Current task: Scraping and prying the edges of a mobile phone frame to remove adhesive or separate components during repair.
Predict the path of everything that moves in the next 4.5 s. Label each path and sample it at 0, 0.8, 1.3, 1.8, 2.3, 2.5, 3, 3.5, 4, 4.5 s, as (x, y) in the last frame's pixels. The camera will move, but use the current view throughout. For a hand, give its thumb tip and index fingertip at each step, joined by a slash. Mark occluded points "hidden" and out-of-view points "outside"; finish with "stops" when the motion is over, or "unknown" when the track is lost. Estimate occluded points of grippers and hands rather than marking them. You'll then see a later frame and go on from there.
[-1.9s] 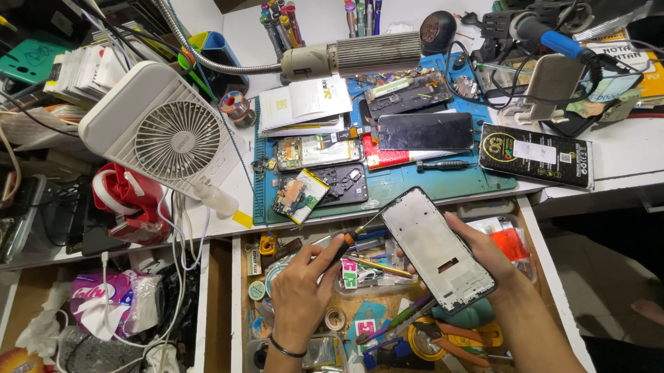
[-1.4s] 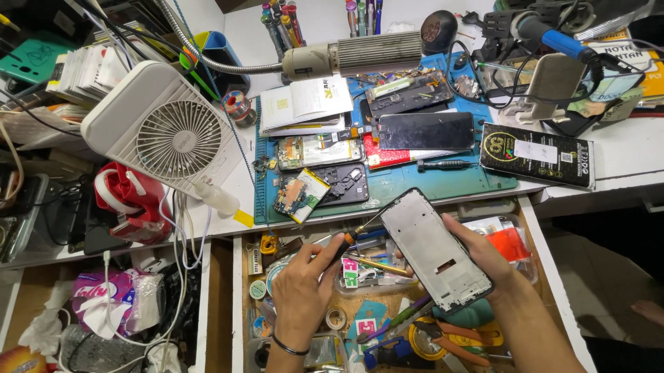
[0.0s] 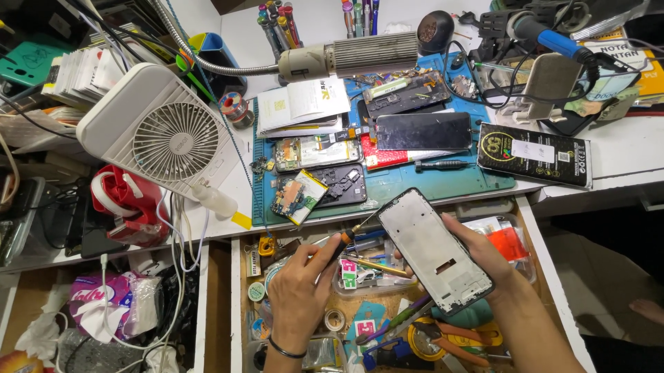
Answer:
silver phone frame with black rim: (435, 251) (452, 220) (443, 215) (435, 222) (406, 239) (406, 240) (404, 241) stops
orange and black screwdriver: (341, 242) (329, 236) (355, 241) (366, 245) stops
left hand: (334, 263)/(336, 233) (336, 258)/(322, 223) (356, 266)/(348, 231) (368, 270)/(359, 232) (372, 271)/(367, 235) (372, 271)/(368, 237) (371, 270)/(366, 235) stops
right hand: (442, 214)/(399, 231) (484, 195)/(429, 187) (488, 198)/(433, 179) (467, 209)/(413, 196) (433, 231)/(388, 226) (430, 232)/(387, 228) (428, 234)/(386, 229) stops

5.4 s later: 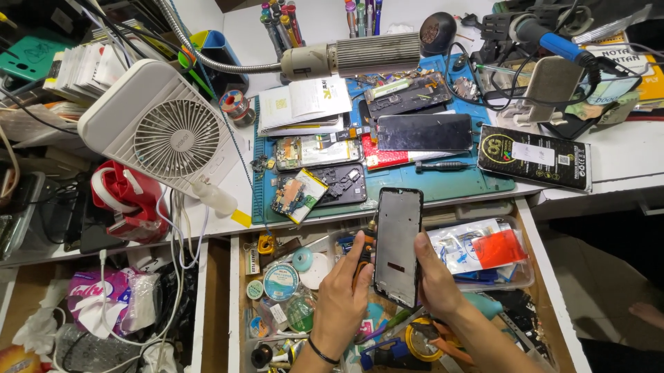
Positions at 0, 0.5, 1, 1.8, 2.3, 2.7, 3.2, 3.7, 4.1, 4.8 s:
right hand: (420, 236)/(384, 227) (415, 240)/(400, 215) (410, 245)/(402, 216) (408, 252)/(390, 227) (406, 253)/(389, 227) (405, 256)/(390, 229) (410, 253)/(392, 227) (410, 252)/(391, 228) (413, 250)/(392, 227) (413, 247)/(390, 226)

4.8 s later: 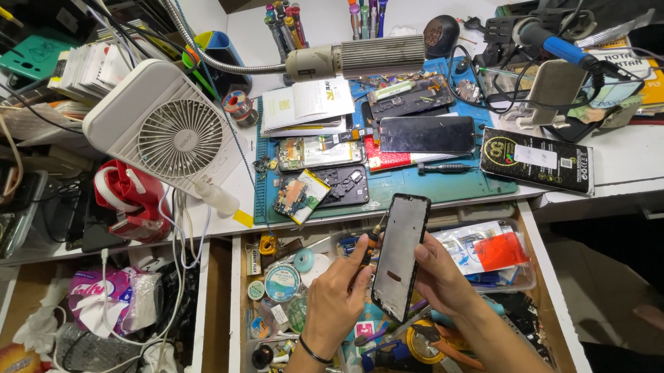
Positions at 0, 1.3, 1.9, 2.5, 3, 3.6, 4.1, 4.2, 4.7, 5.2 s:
silver phone frame with black rim: (400, 257) (432, 250) (417, 255) (414, 261) (418, 260) (431, 254) (422, 255) (422, 254) (432, 249) (424, 254)
left hand: (370, 271)/(364, 236) (375, 275)/(373, 239) (378, 276)/(378, 241) (369, 272)/(370, 238) (367, 270)/(366, 237) (366, 271)/(365, 237) stops
right hand: (416, 248)/(393, 226) (456, 241)/(407, 209) (429, 255)/(401, 225) (430, 257)/(394, 229) (441, 246)/(394, 233) (459, 229)/(394, 230) (441, 236)/(394, 231) (439, 237)/(396, 228) (453, 226)/(399, 228) (440, 236)/(398, 227)

